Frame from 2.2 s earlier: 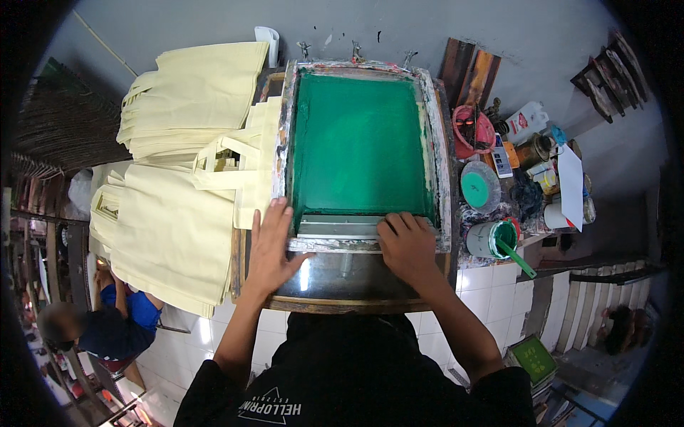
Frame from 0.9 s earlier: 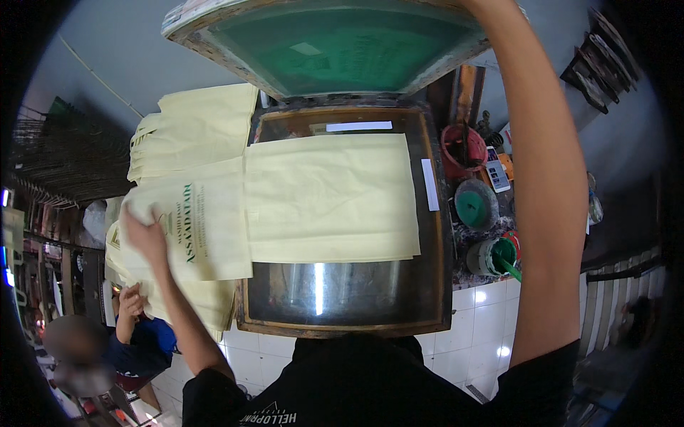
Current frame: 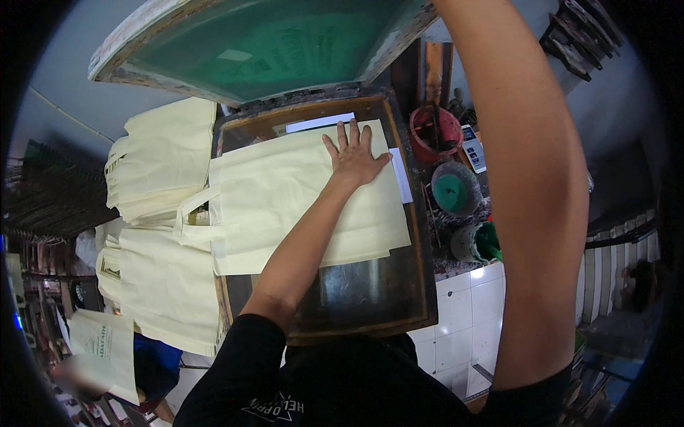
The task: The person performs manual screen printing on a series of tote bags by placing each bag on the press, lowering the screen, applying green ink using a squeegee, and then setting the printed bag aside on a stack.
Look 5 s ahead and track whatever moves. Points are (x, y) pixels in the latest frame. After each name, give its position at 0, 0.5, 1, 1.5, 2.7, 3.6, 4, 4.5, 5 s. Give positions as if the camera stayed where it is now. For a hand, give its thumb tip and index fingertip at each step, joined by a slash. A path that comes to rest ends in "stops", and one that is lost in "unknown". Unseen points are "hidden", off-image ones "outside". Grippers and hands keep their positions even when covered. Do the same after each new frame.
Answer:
green-inked screen printing frame: (273, 43) (279, 43) (318, 179) (323, 179) (317, 190) (314, 190) (266, 172) (258, 59) (269, 49)
metal squeegee: hidden hidden (307, 233) (322, 269) (292, 139) (320, 264) (255, 175) hidden hidden
cream tote bag: (308, 199) (315, 195) (205, 222) (205, 222) (205, 222) (205, 222) (205, 222) (299, 198) (164, 251)
left hand: (390, 157)/(368, 127) (397, 149)/(368, 121) (306, 290)/(316, 293) (318, 289)/(324, 291) (271, 143)/(266, 136) (288, 294)/(254, 258) (214, 261)/(146, 220) (238, 221)/(223, 220) (139, 230)/(121, 225)
right hand: outside outside (342, 242)/(335, 224) (342, 277)/(342, 268) (302, 144)/(330, 129) (345, 269)/(349, 262) (340, 175)/(333, 153) outside outside

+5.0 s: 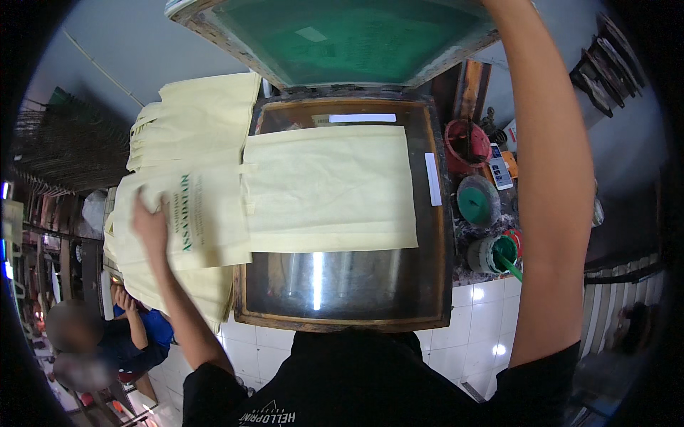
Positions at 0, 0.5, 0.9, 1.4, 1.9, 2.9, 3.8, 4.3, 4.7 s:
green-inked screen printing frame: (342, 37) (349, 38) (345, 41) (349, 62) (352, 176) (351, 180) (347, 183) (349, 179) (321, 155)
metal squeegee: hidden hidden hidden hidden (347, 219) (338, 97) (334, 181) (348, 253) (321, 153)
cream tote bag: (190, 217) (113, 298) (113, 298) (113, 298) (113, 298) hidden hidden hidden hidden
cream tote bag: (329, 190) (343, 187) (350, 187) (349, 188) (253, 179) stops
left hand: (161, 194)/(143, 186) (423, 168)/(410, 136) (428, 167)/(411, 135) (408, 138)/(391, 111) (338, 275)/(344, 284) (330, 288)/(346, 286) (312, 183)/(309, 175) (313, 280)/(290, 234) (262, 220)/(193, 177)
right hand: outside outside outside outside/(391, 5) (371, 225)/(376, 219) (349, 99)/(358, 92) (345, 188)/(372, 176) (365, 261)/(373, 250) (396, 171)/(390, 144)

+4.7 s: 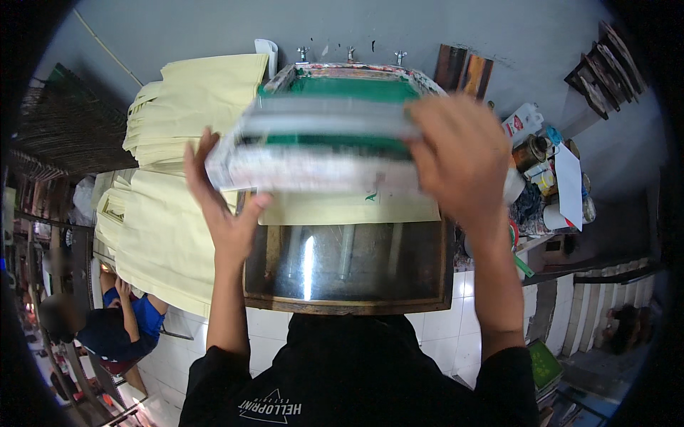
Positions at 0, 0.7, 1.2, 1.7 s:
green-inked screen printing frame: (340, 123) (376, 10) (365, 5) (372, 5)
cream tote bag: (342, 206) (276, 173) (128, 227) (128, 227)
left hand: (272, 189)/(201, 143) (191, 172)/(184, 172) (225, 146)/(221, 132) (241, 136)/(243, 126)
right hand: (414, 142)/(412, 114) outside outside outside

